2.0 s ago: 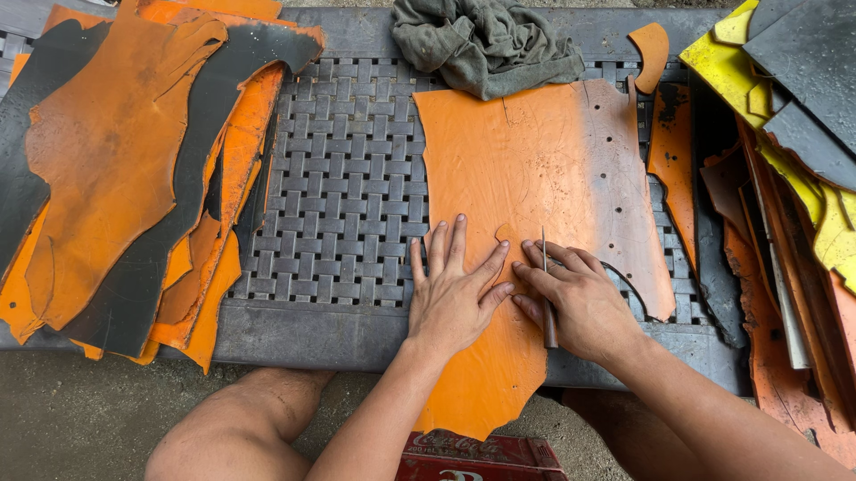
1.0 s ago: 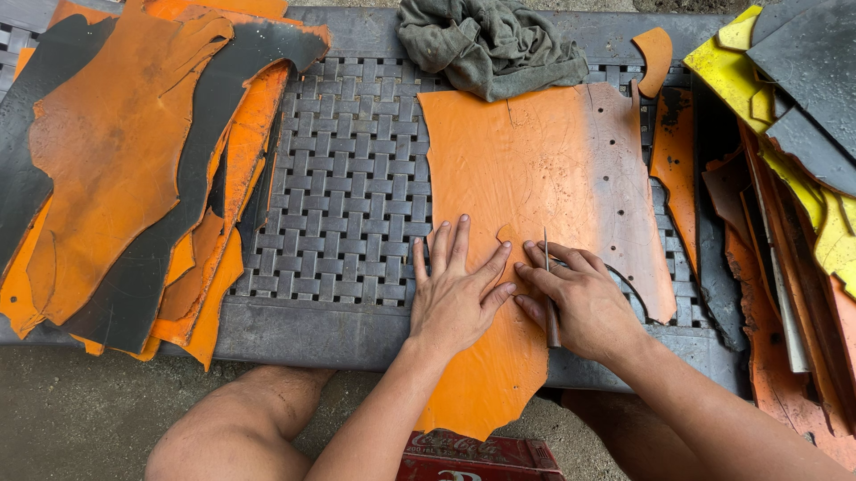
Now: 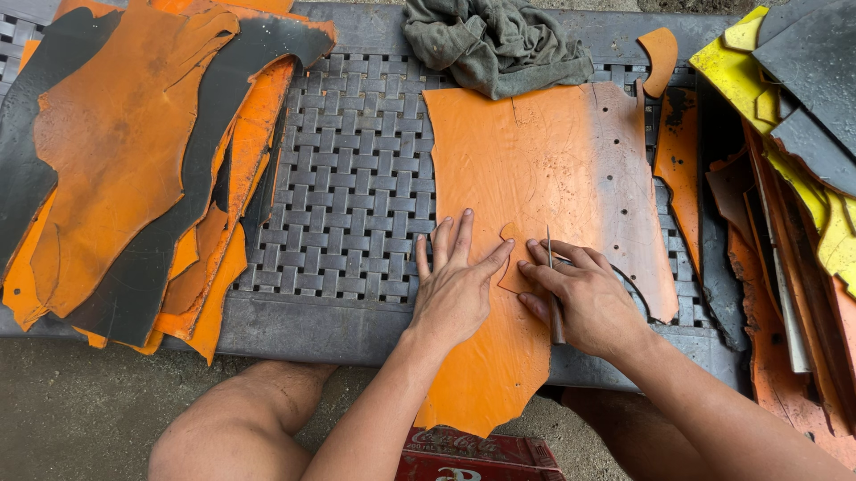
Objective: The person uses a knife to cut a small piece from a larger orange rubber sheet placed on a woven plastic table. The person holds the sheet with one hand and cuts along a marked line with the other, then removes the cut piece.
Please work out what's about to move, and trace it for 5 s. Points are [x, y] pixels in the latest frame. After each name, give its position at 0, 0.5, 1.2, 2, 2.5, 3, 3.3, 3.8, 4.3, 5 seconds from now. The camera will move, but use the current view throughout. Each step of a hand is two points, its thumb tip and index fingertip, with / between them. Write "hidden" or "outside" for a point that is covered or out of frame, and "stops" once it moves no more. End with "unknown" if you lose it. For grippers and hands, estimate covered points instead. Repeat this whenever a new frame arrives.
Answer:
wooden-handled awl: [554, 302] [554, 303] [555, 303] [618, 225] [585, 218] [565, 325] [671, 364] [555, 347] [557, 342] [725, 304]
small curved orange template piece: [514, 262] [514, 263] [515, 262] [516, 241] [516, 242] [515, 243] [511, 233] hidden hidden hidden
left hand: [487, 272]/[512, 248] [487, 273]/[512, 249] [486, 275]/[511, 250] [492, 286]/[512, 252] [500, 282]/[515, 251] [506, 275]/[505, 265] [512, 263]/[505, 277] [515, 267]/[514, 267] [516, 274]/[518, 273] [528, 268]/[534, 270]
right hand: [526, 297]/[526, 265] [528, 297]/[527, 266] [526, 298]/[527, 266] [575, 205]/[558, 229] [551, 200]/[536, 222] [546, 287]/[548, 314] [644, 317]/[606, 319] [532, 319]/[518, 312] [531, 316]/[520, 317] [677, 257]/[656, 260]

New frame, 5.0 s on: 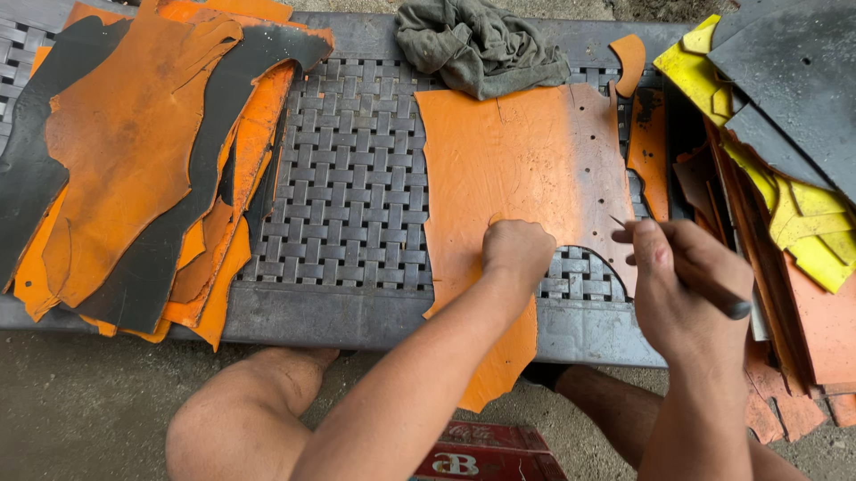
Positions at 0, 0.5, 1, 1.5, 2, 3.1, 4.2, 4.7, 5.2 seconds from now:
wooden-handled awl: [689, 271] [490, 214] [484, 210] [502, 169] [491, 170] [659, 267] [658, 249] [624, 254] [639, 244]
small curved orange template piece: hidden [494, 265] [494, 263] [498, 253] [495, 253] hidden hidden hidden [452, 342]
large orange rubber sheet with punched holes: [508, 200] [508, 200] [508, 200] [508, 200] [508, 200] [517, 222] [511, 226] [510, 227] [518, 224]
left hand: [517, 259]/[522, 262] [525, 266]/[522, 260] [524, 264]/[516, 250] [524, 263]/[512, 238] [521, 266]/[510, 242] [458, 375]/[444, 348] [465, 370]/[449, 334] [458, 371]/[448, 324] [442, 361]/[431, 325]
right hand: [646, 232]/[630, 238] [462, 235]/[486, 247] [468, 233]/[488, 239] [471, 182]/[482, 199] [467, 185]/[479, 199] [624, 273]/[641, 248] [633, 260]/[645, 243] [602, 280]/[629, 248] [610, 274]/[639, 253]

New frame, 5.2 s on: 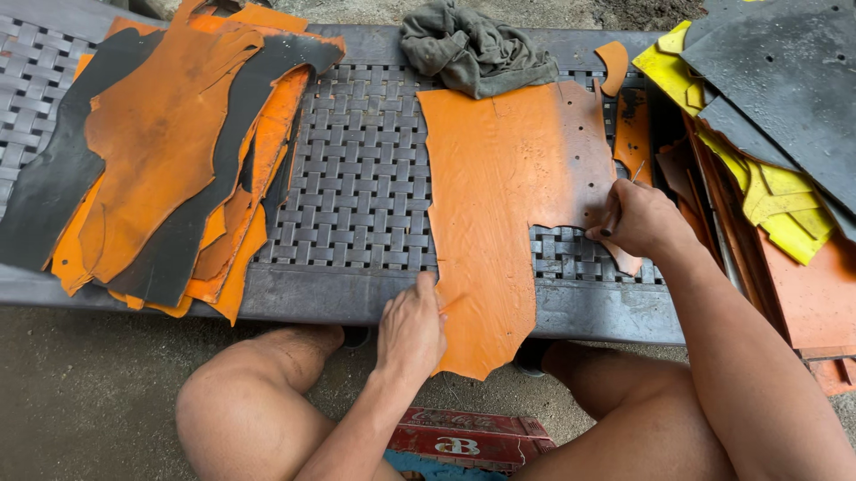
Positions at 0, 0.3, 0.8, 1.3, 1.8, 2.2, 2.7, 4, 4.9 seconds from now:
wooden-handled awl: [617, 210] [618, 215] [607, 230] [482, 335] [473, 323] stops
small curved orange template piece: [448, 299] [461, 318] [456, 302] [460, 310] [455, 299] stops
left hand: [440, 317]/[429, 285] [422, 318]/[452, 297] [466, 329]/[442, 287] [447, 325]/[450, 288] [443, 313]/[450, 281] [430, 321]/[448, 279] [434, 318]/[451, 279] [438, 301]/[452, 287] [446, 308]/[452, 283]
right hand: [592, 239]/[617, 218] [587, 230]/[619, 220] [579, 223]/[577, 212] [448, 344]/[462, 301] [439, 333]/[453, 290] stops

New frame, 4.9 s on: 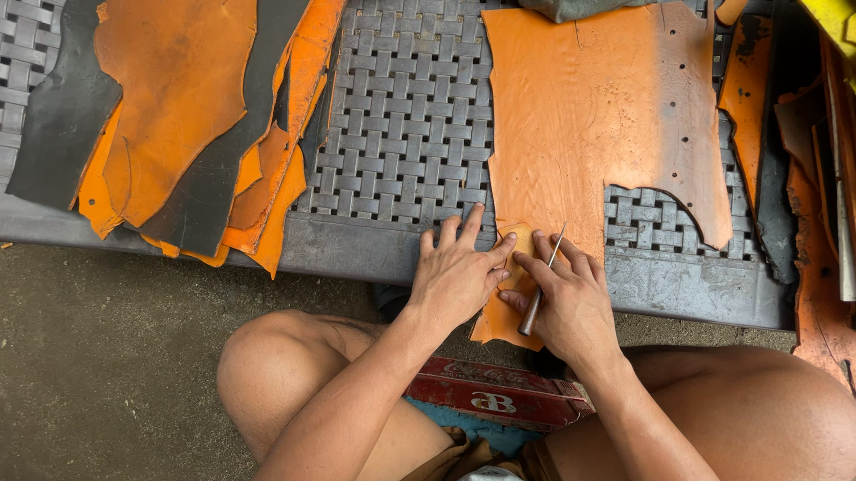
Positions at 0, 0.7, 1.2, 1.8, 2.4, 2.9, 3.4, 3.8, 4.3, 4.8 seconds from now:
wooden-handled awl: [539, 287] [641, 217] [596, 199] [583, 276] [530, 383] [489, 361] [488, 356] [485, 355] [789, 345] [510, 207]
small curved orange template piece: [516, 258] [516, 247] [519, 247] [521, 246] hidden hidden hidden hidden [512, 233] [502, 269]
left hand: [506, 273]/[513, 244] [488, 281]/[500, 255] [494, 270]/[506, 246] [497, 269]/[506, 250] [510, 263]/[506, 267] [520, 263]/[514, 268] [520, 266]/[519, 265] [521, 266]/[521, 264] [522, 274]/[523, 263] [536, 279]/[528, 264]
right hand: [504, 298]/[521, 255] [610, 193]/[574, 206] [560, 185]/[557, 213] [557, 244]/[560, 271] [513, 343]/[514, 326] [474, 337]/[491, 313] [474, 330]/[489, 305] [475, 329]/[488, 311] [741, 268]/[701, 252] [477, 224]/[494, 246]

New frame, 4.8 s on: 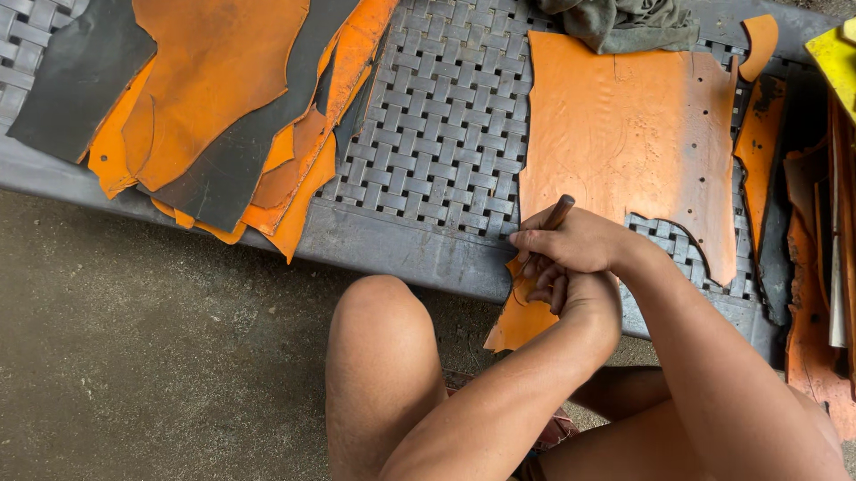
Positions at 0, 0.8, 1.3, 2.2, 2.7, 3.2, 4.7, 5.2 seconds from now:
wooden-handled awl: [548, 227] [527, 240] [586, 198] [583, 201] [701, 172] [800, 341] [598, 337] [594, 334]
small curved orange template piece: [524, 286] [535, 286] [534, 275] [534, 275] [530, 274] [530, 301] [580, 284] [576, 282]
left hand: [558, 301]/[551, 284] [561, 298]/[551, 270] [555, 296]/[549, 257] [548, 297]/[547, 262] [555, 299]/[544, 283] [512, 348]/[509, 334] [562, 323]/[570, 279] [559, 319]/[566, 281]
right hand: [513, 239]/[526, 263] [493, 240]/[516, 239] [556, 191]/[557, 219] [550, 198]/[548, 219] [662, 190]/[672, 196] [734, 310]/[719, 317] [574, 330]/[583, 306] [568, 328]/[579, 305]

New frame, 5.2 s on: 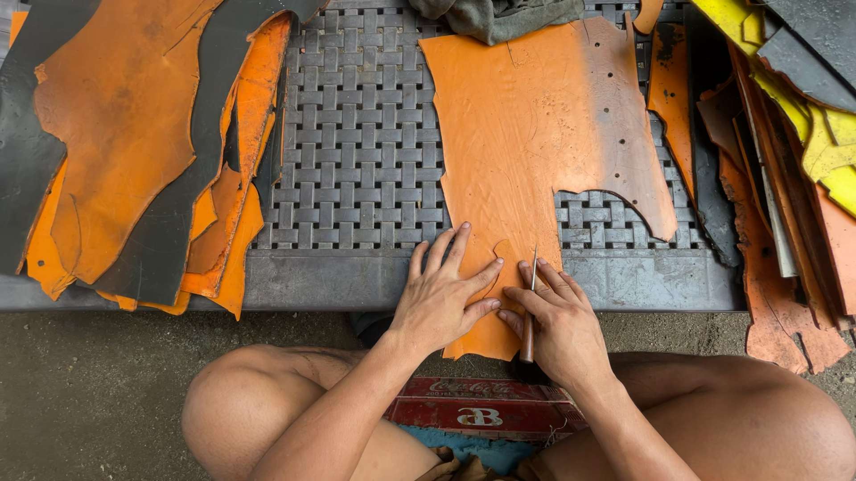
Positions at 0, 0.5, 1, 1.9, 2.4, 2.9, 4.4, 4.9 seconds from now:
wooden-handled awl: [530, 314] [528, 314] [526, 314] [526, 315] [528, 317] [594, 262] [550, 374] [525, 374]
small curved orange template piece: [506, 269] [505, 268] [505, 267] [502, 273] [506, 269] [509, 258] [512, 258] [505, 306]
left hand: [499, 307]/[501, 269] [497, 306]/[499, 268] [495, 302]/[500, 268] [463, 288]/[497, 266] [494, 297]/[498, 267] [501, 304]/[493, 309] [502, 292]/[493, 296] [506, 285]/[504, 279]
right hand: [503, 315]/[511, 290] [502, 314]/[510, 290] [500, 313]/[509, 289] [498, 314]/[509, 290] [499, 315]/[511, 289] [578, 230]/[550, 235] [522, 331]/[509, 341] [506, 333]/[502, 330]

